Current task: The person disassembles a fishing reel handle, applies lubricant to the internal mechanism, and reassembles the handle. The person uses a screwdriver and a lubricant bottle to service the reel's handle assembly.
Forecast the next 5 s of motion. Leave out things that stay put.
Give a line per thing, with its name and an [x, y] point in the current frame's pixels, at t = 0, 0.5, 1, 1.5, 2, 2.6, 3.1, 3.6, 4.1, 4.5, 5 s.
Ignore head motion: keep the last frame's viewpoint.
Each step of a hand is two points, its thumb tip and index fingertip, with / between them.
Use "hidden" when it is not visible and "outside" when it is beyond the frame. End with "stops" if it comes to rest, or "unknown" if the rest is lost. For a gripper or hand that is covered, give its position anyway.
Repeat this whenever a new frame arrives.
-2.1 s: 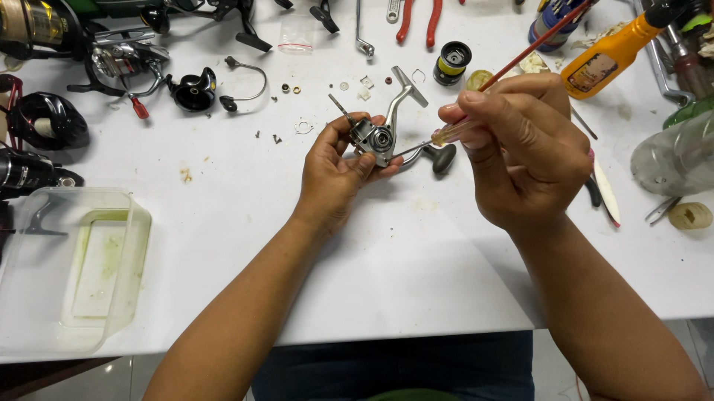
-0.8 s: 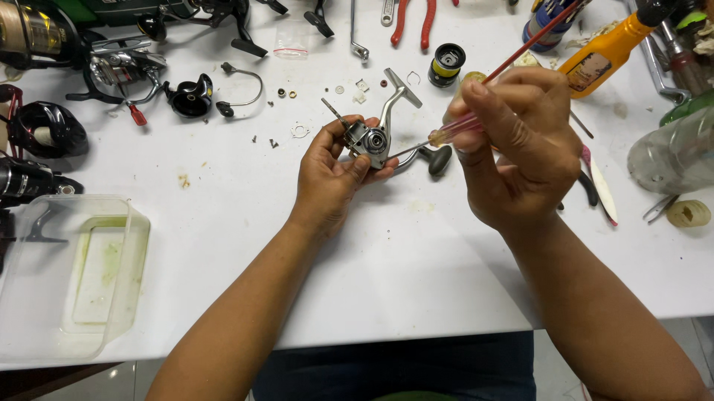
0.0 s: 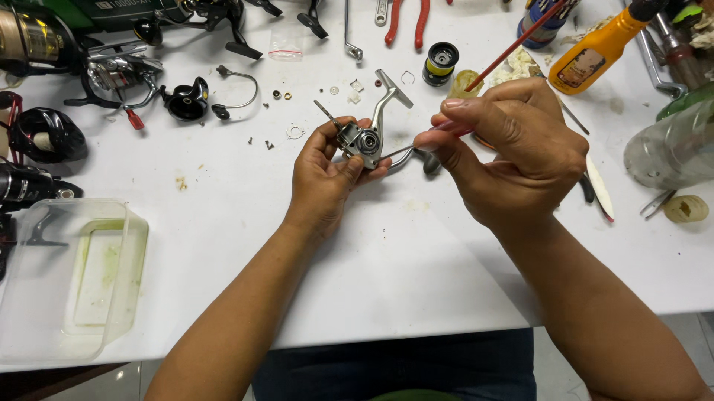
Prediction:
silver fishing reel body: [366, 143] [367, 142] [357, 136] [359, 139] [394, 150] [414, 139] [406, 146] [407, 145] [405, 145] [400, 145] [393, 141]
screwdriver with translucent pink handle: [433, 137] [437, 133] [511, 114] [462, 106] [470, 147] [490, 141] [481, 148] [480, 147] [473, 156] stops
left hand: [364, 157]/[351, 126] [364, 158]/[352, 126] [357, 152]/[344, 118] [358, 154]/[348, 122] [361, 158]/[356, 106] [325, 132]/[325, 121] [326, 124]/[332, 117] [326, 111]/[328, 94] [387, 163]/[373, 161] [388, 161]/[350, 179] [372, 137]/[313, 148]
right hand: [423, 132]/[448, 107] [422, 122]/[456, 98] [573, 63]/[567, 25] [436, 103]/[439, 77] [454, 85]/[440, 86] [486, 66]/[472, 72] [476, 74]/[456, 79] [476, 75]/[456, 79] [468, 80]/[453, 87] [469, 81]/[453, 88] [463, 80]/[450, 81]

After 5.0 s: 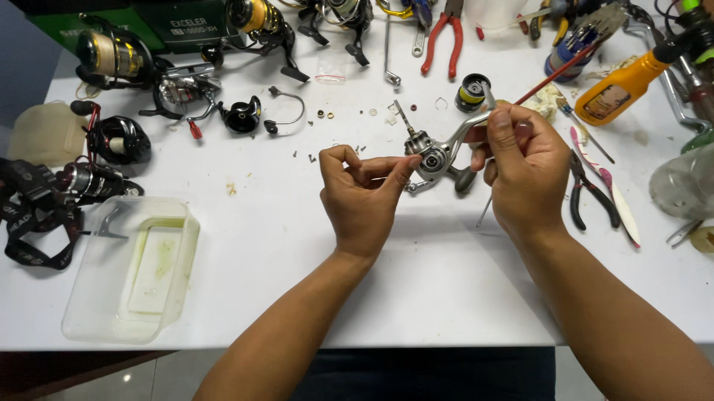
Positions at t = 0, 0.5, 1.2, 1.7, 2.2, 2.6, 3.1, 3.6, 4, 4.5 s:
silver fishing reel body: [433, 159] [435, 166] [428, 168] [430, 181] [431, 193] [433, 194] [432, 193] [436, 193] stops
screwdriver with translucent pink handle: [502, 178] [498, 175] [518, 164] [553, 126] [488, 152] [491, 159] stops
left hand: [415, 155]/[361, 162] [419, 165]/[416, 140] [404, 162]/[415, 147] [408, 164]/[432, 158] [413, 170]/[442, 171] [415, 170]/[443, 171] [413, 169]/[442, 169] [419, 171]/[443, 169] [418, 170]/[444, 169] [424, 172]/[446, 170]
right hand: [500, 109]/[487, 110] [489, 112]/[481, 118] [491, 106]/[492, 99] [613, 107]/[626, 96] [475, 156]/[531, 113] [488, 161]/[551, 122] [481, 161]/[541, 124] [480, 164]/[545, 125] [480, 163]/[544, 125] [483, 168]/[539, 130]

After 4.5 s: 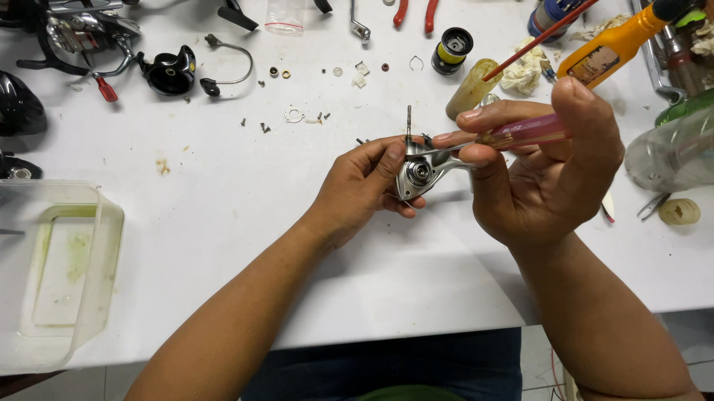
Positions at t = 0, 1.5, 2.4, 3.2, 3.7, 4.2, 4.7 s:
right hand: [481, 144]/[567, 96] [486, 143]/[589, 91] [477, 147]/[574, 105] [491, 148]/[591, 101] [494, 150]/[602, 102] [493, 156]/[601, 118] [487, 154]/[583, 114]

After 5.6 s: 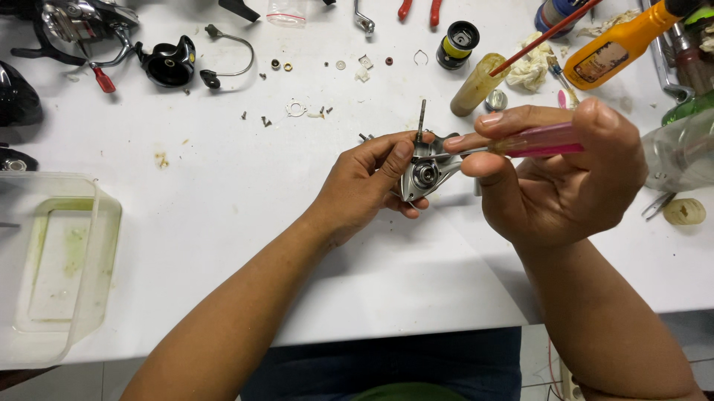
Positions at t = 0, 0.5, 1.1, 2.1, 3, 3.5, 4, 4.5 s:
screwdriver with translucent pink handle: [502, 146] [483, 131] [482, 136] [472, 141] [461, 134] [465, 135] [464, 132] [467, 129]
left hand: [409, 144]/[433, 140] [409, 148]/[431, 148] [414, 156]/[437, 160] [413, 155]/[435, 160] [413, 155]/[435, 158] stops
right hand: [480, 153]/[583, 116] [529, 128]/[559, 70] [458, 144]/[536, 93] [446, 157]/[523, 107] [463, 142]/[512, 85] [458, 137]/[517, 95] [477, 137]/[520, 87] [474, 140]/[532, 87]

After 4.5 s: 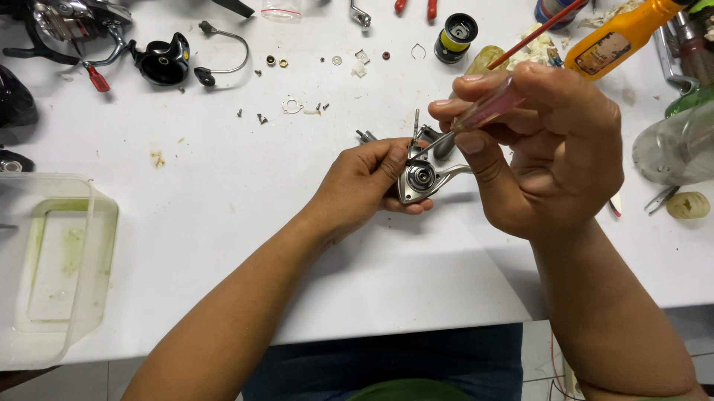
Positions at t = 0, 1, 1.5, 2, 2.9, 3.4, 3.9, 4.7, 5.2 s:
silver fishing reel body: [419, 176] [421, 178] [423, 164] [414, 146] [393, 134] [389, 128] [409, 135] [413, 148] [410, 148]
screwdriver with translucent pink handle: [463, 125] [458, 130] [482, 123] [513, 107] [457, 154] [451, 153] [471, 116] [507, 99] [538, 58]
left hand: [405, 146]/[431, 149] [408, 149]/[432, 148] [397, 141]/[423, 133] [387, 138]/[399, 120] [382, 140]/[379, 116] [392, 150]/[369, 126] [381, 136]/[384, 115] [380, 133]/[406, 110] [377, 130]/[405, 107]
right hand: [470, 136]/[529, 81] [465, 140]/[513, 89] [490, 131]/[576, 86] [509, 110]/[634, 72] [407, 137]/[408, 132] [404, 139]/[406, 142] [446, 129]/[438, 73] [482, 108]/[529, 93] [473, 96]/[489, 76]

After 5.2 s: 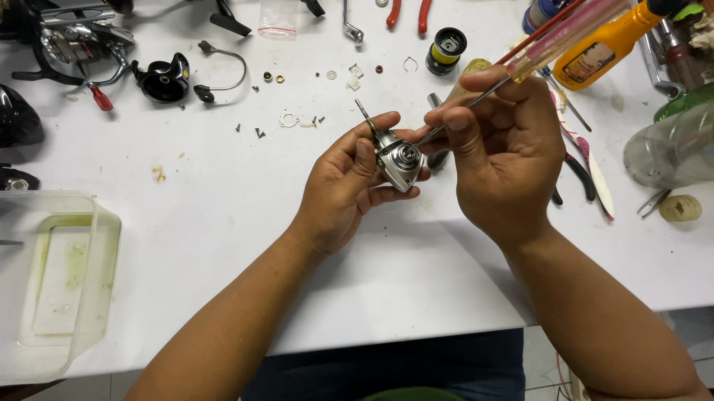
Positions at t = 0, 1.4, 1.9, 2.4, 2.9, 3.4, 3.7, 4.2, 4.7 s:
screwdriver with translucent pink handle: [515, 72] [484, 94] [488, 102] [483, 101] [490, 100] [475, 113] [470, 125] [476, 122] [475, 120]
left hand: [368, 142]/[396, 118] [379, 151]/[400, 130] [382, 153]/[404, 133] [383, 153]/[403, 133] [383, 151]/[403, 131] [377, 144]/[394, 130] stops
right hand: [456, 109]/[471, 89] [408, 139]/[451, 127] [401, 140]/[439, 127] [394, 138]/[507, 54] [398, 126]/[603, 64] [485, 108]/[578, 56] [475, 134]/[536, 82] [519, 106]/[539, 65] [541, 116]/[543, 58]

